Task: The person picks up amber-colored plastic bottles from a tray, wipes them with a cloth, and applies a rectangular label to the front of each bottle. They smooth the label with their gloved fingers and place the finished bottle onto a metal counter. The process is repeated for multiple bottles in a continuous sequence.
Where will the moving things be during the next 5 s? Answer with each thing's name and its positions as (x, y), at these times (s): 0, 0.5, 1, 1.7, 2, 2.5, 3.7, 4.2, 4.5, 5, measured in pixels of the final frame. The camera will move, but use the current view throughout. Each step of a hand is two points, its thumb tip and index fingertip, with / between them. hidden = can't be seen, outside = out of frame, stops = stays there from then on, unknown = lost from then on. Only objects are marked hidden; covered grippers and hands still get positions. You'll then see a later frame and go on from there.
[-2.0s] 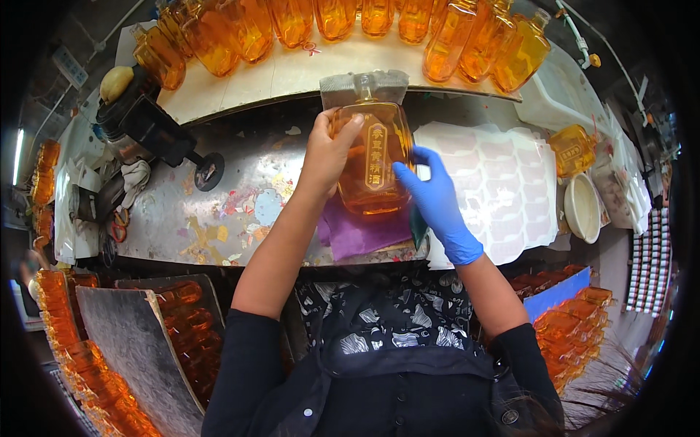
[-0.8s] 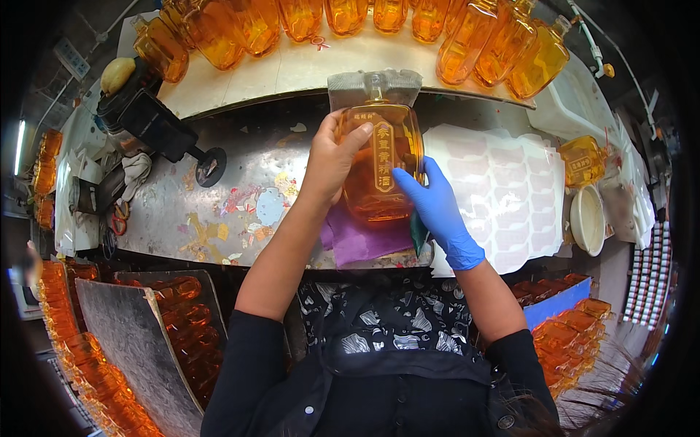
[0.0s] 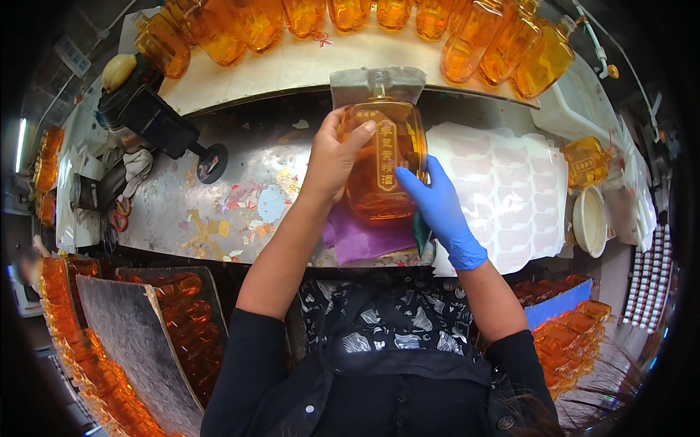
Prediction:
amber bottle: (383, 158) (382, 160) (385, 158) (383, 159) (386, 157) (404, 5) hidden (406, 22) stops
amber bottle: hidden hidden hidden hidden hidden hidden outside (130, 366) (328, 161) (381, 151)
green squeegee card: (421, 232) (421, 231) (452, 177) (389, 221) (387, 85) (501, 217) (319, 263) (405, 281) (479, 293) (496, 286)
right hand: (398, 171)/(406, 164) (398, 172)/(404, 164) (464, 171)/(454, 156) (407, 226)/(391, 217) (404, 97)/(400, 82) (505, 228)/(516, 214) (330, 258)/(319, 252) (414, 227)/(401, 264) (484, 243)/(462, 251) (448, 270)/(452, 256)

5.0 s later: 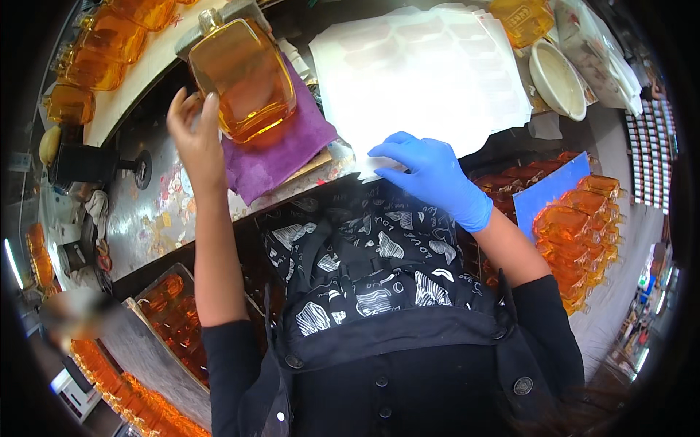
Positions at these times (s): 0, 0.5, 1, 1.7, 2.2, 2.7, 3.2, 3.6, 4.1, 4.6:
green squeegee card: (446, 173) (466, 163) (482, 154) (595, 88) (631, 66) (564, 87) (520, 137) (491, 117) (419, 79) (377, 107)
white cover paper sheet: (421, 85) (413, 85) (434, 74) outside hidden (638, 65) (638, 65) hidden hidden hidden
gold-lettered label: hidden hidden hidden hidden hidden hidden hidden hidden (361, 10) (250, 76)
left hand: (207, 100)/(187, 92) (365, 178)/(378, 178) (428, 221)/(430, 233) unknown
right hand: (382, 172)/(379, 155) (378, 170)/(375, 157) (465, 102)/(464, 104) (509, 63)/(509, 61) unknown

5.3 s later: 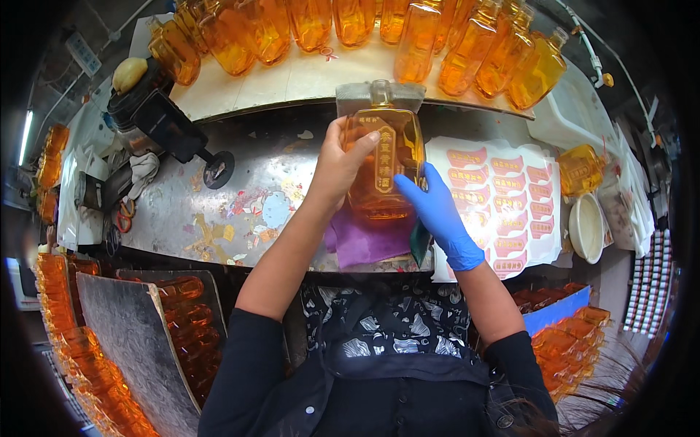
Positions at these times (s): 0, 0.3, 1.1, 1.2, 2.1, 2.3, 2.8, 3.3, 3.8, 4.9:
green squeegee card: (419, 240) (418, 242) (420, 242) (420, 241) (419, 241) (418, 240) (415, 234) (439, 197) (397, 157) (471, 207)
left hand: (375, 136)/(362, 121) (376, 135)/(361, 120) (375, 134)/(362, 119) (375, 133)/(362, 119) (375, 132)/(364, 119) (375, 131)/(364, 119) (372, 129)/(364, 118) (377, 162)/(360, 134) (381, 175)/(359, 135) (363, 165)/(353, 158)
right hand: (395, 178)/(407, 173) (395, 179)/(407, 174) (397, 179)/(406, 171) (397, 178)/(406, 171) (394, 176)/(404, 171) (393, 176)/(404, 171) (392, 171)/(402, 165) (458, 183)/(436, 177) (407, 160)/(403, 143) (478, 218)/(482, 207)

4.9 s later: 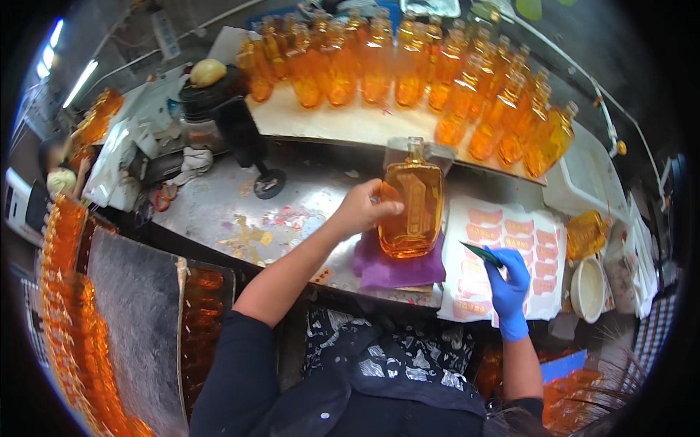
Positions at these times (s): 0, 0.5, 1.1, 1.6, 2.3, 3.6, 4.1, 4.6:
amber bottle: (411, 208) (385, 81) hidden hidden hidden (415, 110) stops
amber bottle: hidden hidden hidden (84, 305) (74, 242) (415, 209) stops
green squeegee card: (482, 255) (463, 275) (443, 257) (390, 262) (510, 318) hidden (445, 276) (437, 280)
gold-lettered label: hidden hidden hidden hidden hidden (422, 194) (417, 209) (418, 209)
left hand: (400, 204)/(393, 199) (391, 94)/(364, 84) (371, 145)/(329, 111) (72, 295)/(69, 316) (100, 215)/(93, 205) (400, 170)/(409, 177) (415, 177)/(407, 171) (415, 175)/(410, 169)
right hand: (487, 265)/(491, 255) (466, 284)/(471, 274) (453, 265)/(453, 257) (403, 265)/(398, 259) (526, 279)/(523, 274) (430, 222)/(424, 210) (440, 232)/(451, 217) (428, 222)/(434, 219)

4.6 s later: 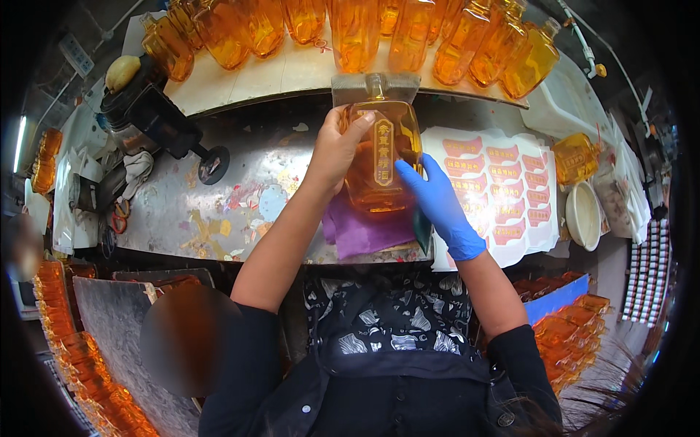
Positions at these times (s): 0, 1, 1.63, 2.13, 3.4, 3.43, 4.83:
green squeegee card: (422, 229) (419, 234) (420, 232) (420, 231) (418, 232) (418, 232) (365, 150)
left hand: (371, 115)/(363, 108) (364, 115)/(361, 106) (365, 117)/(360, 106) (367, 119)/(360, 106) (365, 121)/(359, 107) (365, 120)/(358, 107) (348, 119)/(360, 130)
right hand: (398, 167)/(404, 159) (393, 172)/(406, 162) (393, 173)/(404, 160) (392, 173)/(404, 158) (391, 171)/(401, 160) (397, 165)/(403, 157) (390, 145)/(385, 138)

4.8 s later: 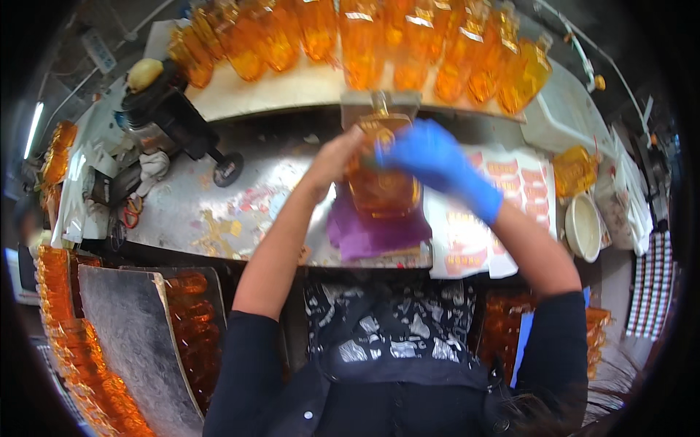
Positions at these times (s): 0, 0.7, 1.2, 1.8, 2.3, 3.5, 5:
amber bottle: (384, 167) (302, 47) hidden hidden (329, 54) stops
green squeegee card: (372, 160) (443, 240) (370, 244) (344, 262) (498, 280) (494, 255) (414, 238)
gold-lettered label: hidden hidden hidden hidden hidden (475, 196) (389, 167)
left hand: (359, 132)/(369, 143) (316, 54)/(285, 57) (115, 147)/(100, 150) (70, 314)/(65, 327) (87, 257)/(80, 260) (363, 143)/(364, 145) (378, 134)/(368, 126)
right hand: (395, 156)/(390, 149) (446, 247)/(446, 233) (385, 247)/(378, 244) (355, 266)/(346, 253) (507, 239)/(498, 248) (487, 202)/(475, 193) (394, 181)/(410, 185)

